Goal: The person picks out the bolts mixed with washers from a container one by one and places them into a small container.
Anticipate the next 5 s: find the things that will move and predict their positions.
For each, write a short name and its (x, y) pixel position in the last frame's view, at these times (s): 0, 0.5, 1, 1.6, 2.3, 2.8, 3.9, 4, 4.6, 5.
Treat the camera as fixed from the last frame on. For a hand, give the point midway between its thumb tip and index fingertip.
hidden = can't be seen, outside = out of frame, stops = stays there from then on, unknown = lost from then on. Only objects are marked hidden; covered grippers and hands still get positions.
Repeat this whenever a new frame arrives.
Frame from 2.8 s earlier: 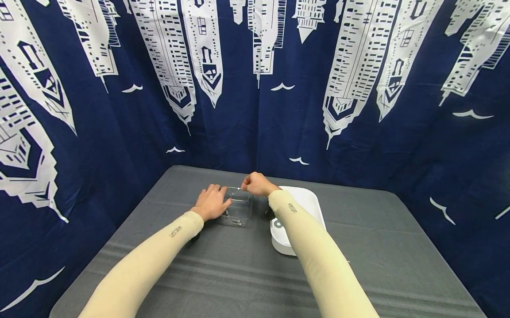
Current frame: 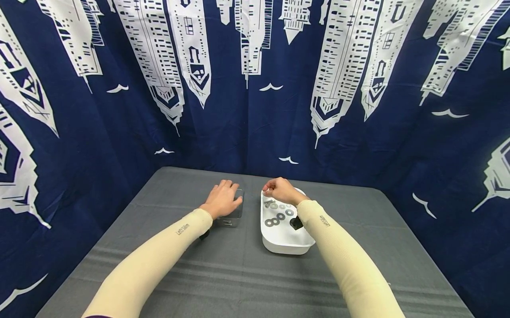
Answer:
left hand: (246, 191) (255, 191) (262, 192) (270, 195) (272, 199) stops
right hand: (270, 194) (276, 196) (280, 197) (282, 198) (284, 200) (283, 202) stops

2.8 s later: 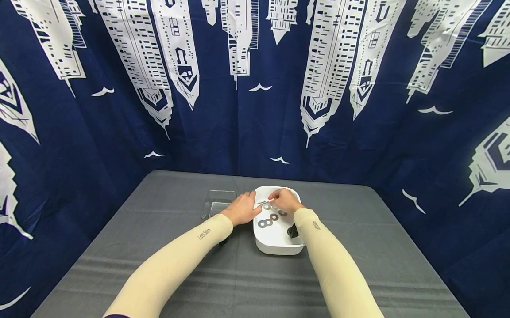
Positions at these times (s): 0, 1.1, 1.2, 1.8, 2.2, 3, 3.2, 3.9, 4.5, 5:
long silver bolt: (263, 202) (263, 202) (263, 202) (264, 202) (264, 203) (265, 202) (265, 201) (266, 197) (267, 194) (264, 191)
right hand: (276, 202) (274, 204) (275, 204) (275, 205) (275, 205) (277, 204) (277, 203) (276, 198) (278, 194) (274, 191)

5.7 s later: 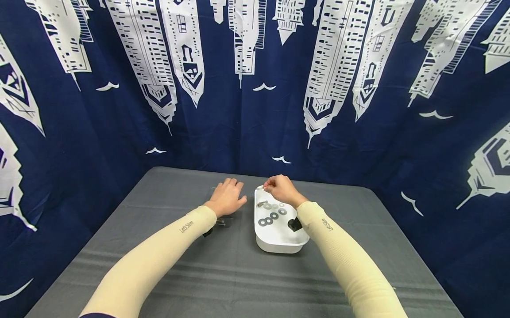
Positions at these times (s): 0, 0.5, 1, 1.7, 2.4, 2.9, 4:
long silver bolt: (260, 188) (251, 188) (241, 189) (231, 191) (226, 192) (222, 193) hidden
left hand: (249, 190) (241, 188) (231, 189) (223, 192) (218, 194) stops
right hand: (270, 189) (261, 188) (251, 189) (241, 191) (238, 191) (233, 191) (237, 193)

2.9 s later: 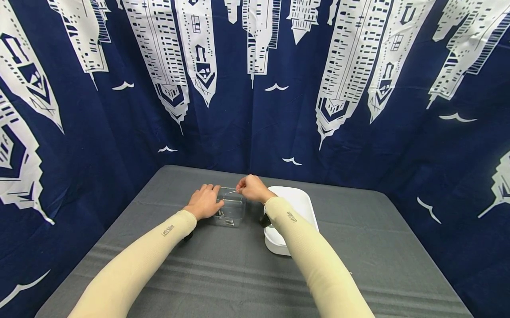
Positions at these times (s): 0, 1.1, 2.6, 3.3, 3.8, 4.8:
left hand: (227, 194) (228, 194) (243, 192) (254, 193) (262, 194) (274, 198)
right hand: (243, 191) (247, 193) (276, 197) (283, 198) (285, 199) (288, 201)

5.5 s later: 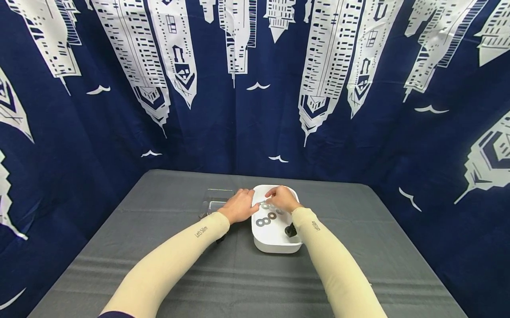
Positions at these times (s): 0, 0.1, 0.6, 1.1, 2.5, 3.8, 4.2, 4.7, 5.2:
long silver bolt: (261, 202) (261, 202) (261, 202) (261, 202) (261, 203) (261, 197) (264, 196) (262, 193) (257, 192)
left hand: (261, 198) (261, 198) (261, 198) (261, 198) (260, 198) (260, 199) (260, 199) (256, 193) (243, 191)

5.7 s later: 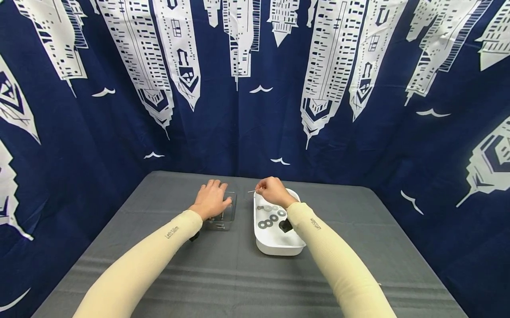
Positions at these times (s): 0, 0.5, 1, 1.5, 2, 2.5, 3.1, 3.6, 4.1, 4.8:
long silver bolt: (252, 192) (246, 190) (239, 190) (231, 191) (222, 189) (219, 194) hidden hidden hidden hidden
left hand: (234, 191) (225, 191) (220, 194) (217, 198) (217, 198) (217, 198) (218, 198) (217, 197) (223, 195) (235, 194)
right hand: (262, 191) (256, 190) (249, 190) (242, 189) (233, 188) (229, 192) (232, 193) (240, 193) (249, 193) (261, 194)

